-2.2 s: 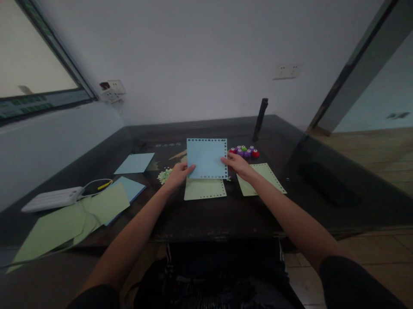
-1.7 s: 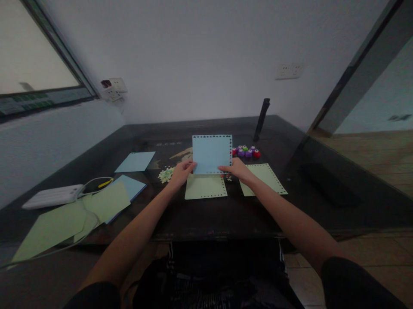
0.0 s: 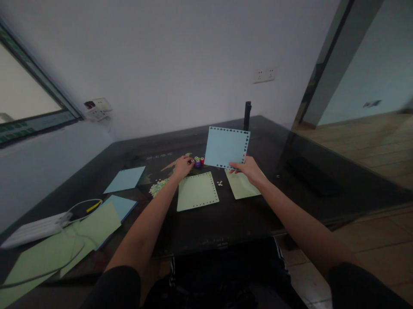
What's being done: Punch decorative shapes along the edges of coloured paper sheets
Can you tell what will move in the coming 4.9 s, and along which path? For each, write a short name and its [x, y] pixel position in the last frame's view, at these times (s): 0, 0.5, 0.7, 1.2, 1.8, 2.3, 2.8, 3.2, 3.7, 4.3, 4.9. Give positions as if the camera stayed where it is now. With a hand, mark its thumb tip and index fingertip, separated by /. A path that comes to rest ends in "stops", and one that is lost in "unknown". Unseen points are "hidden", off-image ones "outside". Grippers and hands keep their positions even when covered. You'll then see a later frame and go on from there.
small purple craft punch: [191, 160] [191, 160] [191, 157] [207, 171] [210, 170] [209, 169] [209, 169] [208, 170] stops
left hand: [193, 162]/[194, 160] [192, 159]/[191, 159] [191, 154]/[190, 157] [205, 168]/[208, 167] [209, 170]/[209, 167] [209, 170]/[209, 168] [211, 170]/[209, 169] [211, 170]/[209, 169] [208, 168]/[208, 169] stops
right hand: [229, 164]/[231, 163] [228, 164]/[230, 163] [228, 164]/[230, 163] [227, 164]/[229, 163] [225, 164]/[225, 164] [224, 165]/[225, 166] [223, 166]/[224, 168] [223, 166]/[225, 169] [222, 170]/[224, 171] stops

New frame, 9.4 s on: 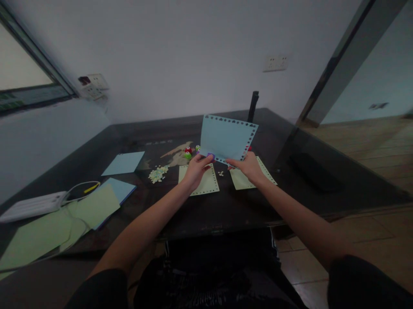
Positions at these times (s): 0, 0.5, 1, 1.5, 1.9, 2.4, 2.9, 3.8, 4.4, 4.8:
light blue paper sheet with punched edges: [228, 140] [236, 143] [236, 145] [236, 145] [237, 146] [238, 146] [238, 147] [237, 150] [238, 147] [242, 144]
small purple craft punch: [211, 156] [216, 160] [217, 161] [217, 161] [217, 162] [218, 161] [220, 163] [222, 166] stops
left hand: [213, 156]/[211, 157] [219, 159]/[217, 158] [220, 162]/[217, 161] [220, 161]/[217, 161] [220, 162]/[217, 160] [221, 161]/[219, 159] [223, 162]/[221, 159] [226, 165]/[223, 163] [226, 166]/[223, 164] [227, 170]/[221, 163]
right hand: [227, 161]/[228, 160] [234, 165]/[236, 166] [234, 167]/[236, 167] [234, 168]/[236, 167] [234, 168]/[236, 168] [234, 167]/[238, 168] [236, 168]/[239, 166] [237, 169]/[240, 167] [238, 168]/[241, 166] [240, 165]/[243, 165]

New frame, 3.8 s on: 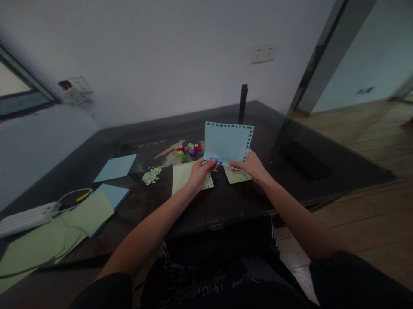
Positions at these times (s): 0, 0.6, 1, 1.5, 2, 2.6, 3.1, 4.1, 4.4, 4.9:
light blue paper sheet with punched edges: [228, 144] [228, 141] [231, 138] [232, 136] [233, 136] [231, 137] [264, 132] [262, 141] [257, 144] [247, 149]
small purple craft punch: [214, 161] [215, 161] [215, 162] [214, 171] [212, 171] [212, 166] [214, 154] [215, 143] stops
left hand: [217, 160]/[214, 158] [217, 161]/[215, 159] [219, 165]/[213, 159] [217, 179]/[217, 160] [211, 178]/[219, 165] [214, 173]/[216, 164] [217, 156]/[217, 152] [218, 145]/[218, 144] [215, 143]/[216, 140] [225, 154]/[223, 147]
right hand: [229, 164]/[232, 161] [229, 162]/[233, 160] [231, 159]/[234, 158] [232, 158]/[235, 159] [232, 157]/[235, 160] [234, 155]/[233, 155] [264, 150]/[263, 149] [267, 154]/[266, 150] [264, 156]/[264, 152] [257, 160]/[256, 157]

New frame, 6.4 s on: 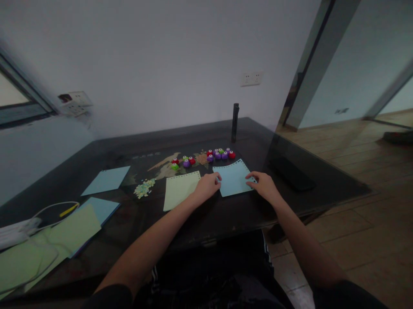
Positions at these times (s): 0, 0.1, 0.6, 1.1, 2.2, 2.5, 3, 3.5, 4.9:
light green paper sheet with punched edges: [183, 189] [183, 189] [183, 189] [183, 189] [183, 189] [182, 190] [181, 181] [186, 178] [154, 158]
left hand: [218, 184]/[222, 182] [218, 184]/[222, 182] [219, 184]/[223, 183] [203, 179]/[206, 181] [178, 186]/[176, 178] [176, 186]/[174, 176] [171, 172]/[173, 169] [180, 183]/[181, 180] [168, 167]/[168, 170]
right hand: [248, 182]/[246, 179] [248, 182]/[247, 179] [248, 183]/[247, 177] [244, 176]/[242, 175] [194, 179]/[193, 172] [197, 176]/[194, 170] [197, 165]/[198, 160] [199, 159]/[202, 155] [184, 165]/[186, 161]

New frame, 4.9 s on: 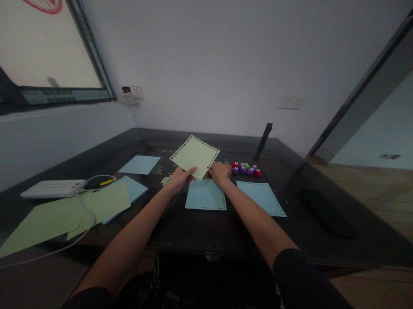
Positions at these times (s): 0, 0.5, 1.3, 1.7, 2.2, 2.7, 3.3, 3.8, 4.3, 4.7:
light green paper sheet with punched edges: [196, 157] [211, 160] [220, 162] [223, 164] [224, 166] [225, 167] stops
small purple craft punch: hidden [234, 174] [238, 183] [236, 183] [233, 186] stops
left hand: [198, 168]/[196, 170] [213, 176]/[210, 176] [222, 181]/[219, 180] [224, 184]/[222, 182] [225, 187]/[225, 188] [226, 188]/[225, 192] [226, 189]/[226, 191] stops
right hand: [209, 170]/[211, 166] [230, 178]/[233, 170] [239, 181]/[238, 179] [236, 185]/[237, 180] [232, 189]/[234, 183] [232, 188]/[234, 185] [232, 189]/[235, 185] stops

